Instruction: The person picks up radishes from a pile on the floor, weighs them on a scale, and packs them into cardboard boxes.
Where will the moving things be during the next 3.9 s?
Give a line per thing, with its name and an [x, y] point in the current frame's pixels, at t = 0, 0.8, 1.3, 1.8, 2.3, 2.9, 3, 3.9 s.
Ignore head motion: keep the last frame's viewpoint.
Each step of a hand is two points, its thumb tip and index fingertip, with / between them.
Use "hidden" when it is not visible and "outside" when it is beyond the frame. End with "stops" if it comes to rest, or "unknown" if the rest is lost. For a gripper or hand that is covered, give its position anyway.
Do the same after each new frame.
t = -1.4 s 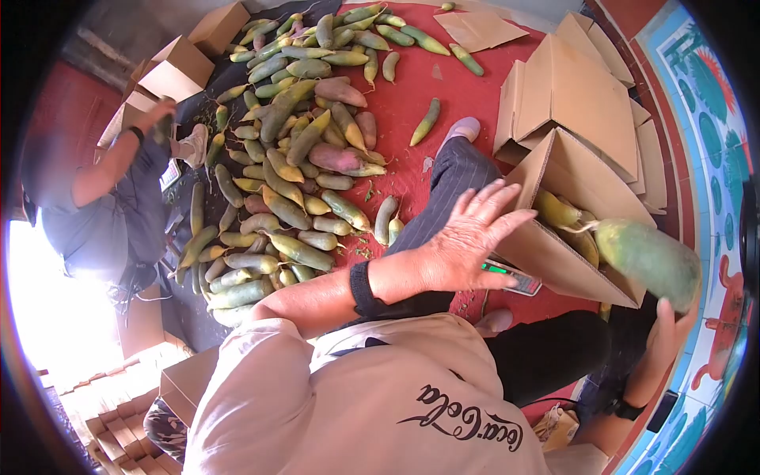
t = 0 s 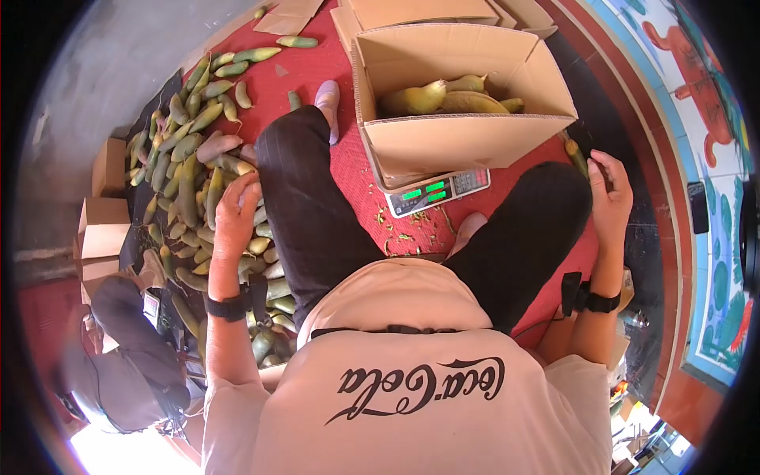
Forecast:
left hand: [256, 187]/[254, 177] [315, 157]/[307, 127] [226, 213]/[223, 210] [265, 236]/[264, 236] [235, 174]/[244, 177] [275, 258]/[277, 257] [286, 283]/[286, 286] [294, 262]/[295, 264]
right hand: [594, 166]/[594, 155] [578, 251]/[578, 248] [608, 175]/[604, 166] [588, 165]/[587, 159] [583, 165]/[582, 160] [581, 165]/[581, 160] [582, 165]/[582, 160] [576, 159]/[577, 156]

